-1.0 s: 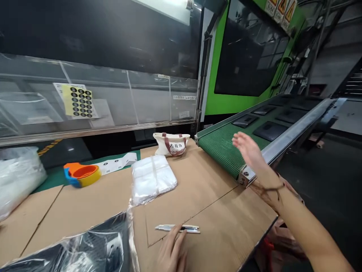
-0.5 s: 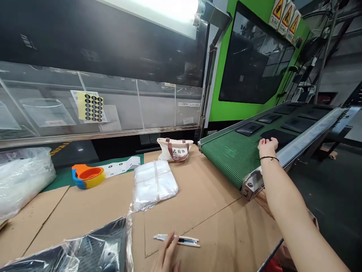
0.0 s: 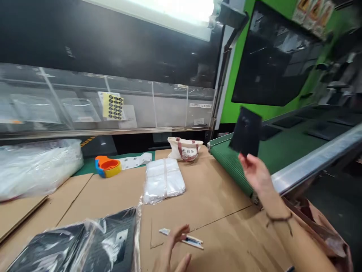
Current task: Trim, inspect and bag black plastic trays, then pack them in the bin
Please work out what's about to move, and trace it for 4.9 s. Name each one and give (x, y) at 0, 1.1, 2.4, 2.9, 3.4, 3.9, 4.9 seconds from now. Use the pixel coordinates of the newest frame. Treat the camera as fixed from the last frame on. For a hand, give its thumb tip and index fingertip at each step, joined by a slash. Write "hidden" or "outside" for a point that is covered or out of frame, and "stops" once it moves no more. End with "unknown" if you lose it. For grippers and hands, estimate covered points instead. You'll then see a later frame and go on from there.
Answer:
black plastic tray: (247, 131) (170, 210) (172, 203) (168, 205) (168, 204) (171, 206) (174, 205)
left hand: (185, 249)/(185, 225) (136, 217)/(148, 213) (139, 210)/(147, 210) (139, 213)/(143, 205) (142, 213)/(143, 207) (152, 219)/(149, 217) (147, 227)/(144, 204)
right hand: (245, 151)/(249, 155) (200, 201)/(195, 197) (201, 199)/(197, 197) (197, 202)/(191, 200) (196, 201)/(192, 199) (184, 208)/(198, 186) (194, 207)/(198, 195)

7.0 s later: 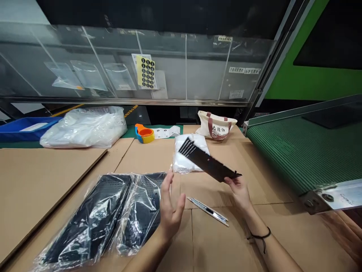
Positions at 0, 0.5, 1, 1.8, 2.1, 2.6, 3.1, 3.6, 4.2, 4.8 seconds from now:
black plastic tray: (208, 162) (232, 160) (231, 161) (219, 164) (215, 164) (210, 168) (209, 192) (217, 202) (203, 201) (202, 204)
clear plastic bag: hidden hidden hidden (189, 151) (187, 151) (182, 148) (185, 156) (188, 165) (187, 172) (186, 183)
left hand: (181, 193)/(172, 175) (184, 169)/(187, 162) (185, 163)/(185, 166) (193, 158)/(190, 156) (193, 157)/(191, 154) (186, 140)/(183, 139) unknown
right hand: (225, 177)/(223, 175) (246, 173)/(244, 172) (249, 173)/(246, 172) (237, 181)/(235, 175) (233, 186)/(230, 179) (228, 186)/(224, 181) (247, 206)/(239, 201) (230, 246)/(229, 235) (209, 254)/(207, 235) (213, 254)/(211, 238)

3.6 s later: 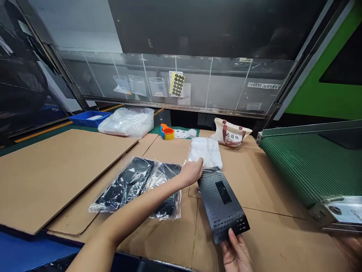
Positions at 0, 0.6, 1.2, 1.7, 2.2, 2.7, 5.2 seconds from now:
black plastic tray: (222, 204) (207, 200) (205, 202) (214, 188) (188, 189) (171, 188) (163, 188)
clear plastic bag: (199, 165) (196, 170) (194, 180) (212, 189) (190, 189) (172, 191) (163, 189)
left hand: (201, 169)/(202, 168) (201, 182)/(206, 171) (184, 182)/(192, 170) (206, 224)/(213, 203) (195, 233)/(193, 202) (165, 211)/(168, 204) unknown
right hand: (228, 234)/(229, 227) (208, 233)/(209, 221) (212, 232)/(212, 222) (213, 222)/(213, 218) (190, 229)/(189, 211) (182, 225)/(176, 216) (359, 131)/outside

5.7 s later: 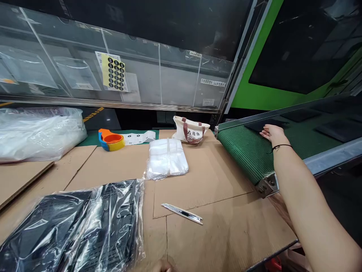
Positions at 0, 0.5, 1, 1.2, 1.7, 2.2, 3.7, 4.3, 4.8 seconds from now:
black plastic tray: (265, 127) (237, 135) outside outside outside outside outside outside outside
silver utility knife: (183, 213) (183, 213) (181, 216) (183, 210) (172, 236) (170, 224) (168, 225) (168, 237) (196, 199)
right hand: (263, 122)/(263, 124) (250, 142)/(249, 137) (184, 228)/(181, 219) (183, 216)/(183, 215) (180, 245)/(165, 231) (178, 232)/(166, 219) (178, 234)/(167, 221) (179, 243)/(166, 234) (193, 208)/(189, 198)

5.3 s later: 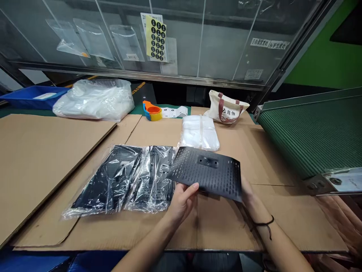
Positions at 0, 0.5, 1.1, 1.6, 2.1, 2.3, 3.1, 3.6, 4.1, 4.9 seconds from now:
black plastic tray: (206, 173) (215, 176) (217, 177) (217, 176) (218, 174) (219, 172) (216, 172) (211, 170) (219, 169) (221, 172)
left hand: (200, 185)/(196, 176) (193, 183)/(197, 175) (182, 174)/(196, 171) (181, 171)/(199, 169) (182, 171)/(198, 175) (183, 173)/(197, 180) (185, 168)/(184, 165) (190, 179)/(178, 163) (195, 186)/(181, 164) (198, 198)/(178, 171)

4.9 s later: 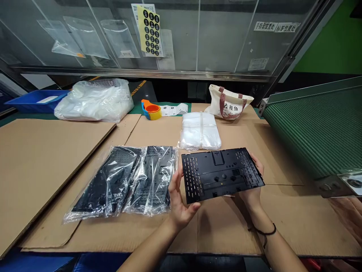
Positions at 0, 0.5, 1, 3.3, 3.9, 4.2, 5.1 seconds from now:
black plastic tray: (222, 174) (220, 179) (222, 174) (218, 180) (223, 175) (246, 144) (245, 147)
right hand: (239, 169)/(250, 154) (242, 164)/(243, 154) (239, 167)/(250, 154) (239, 185)/(252, 168) (251, 178)/(243, 178) (254, 160)/(253, 158) (254, 163)/(252, 160)

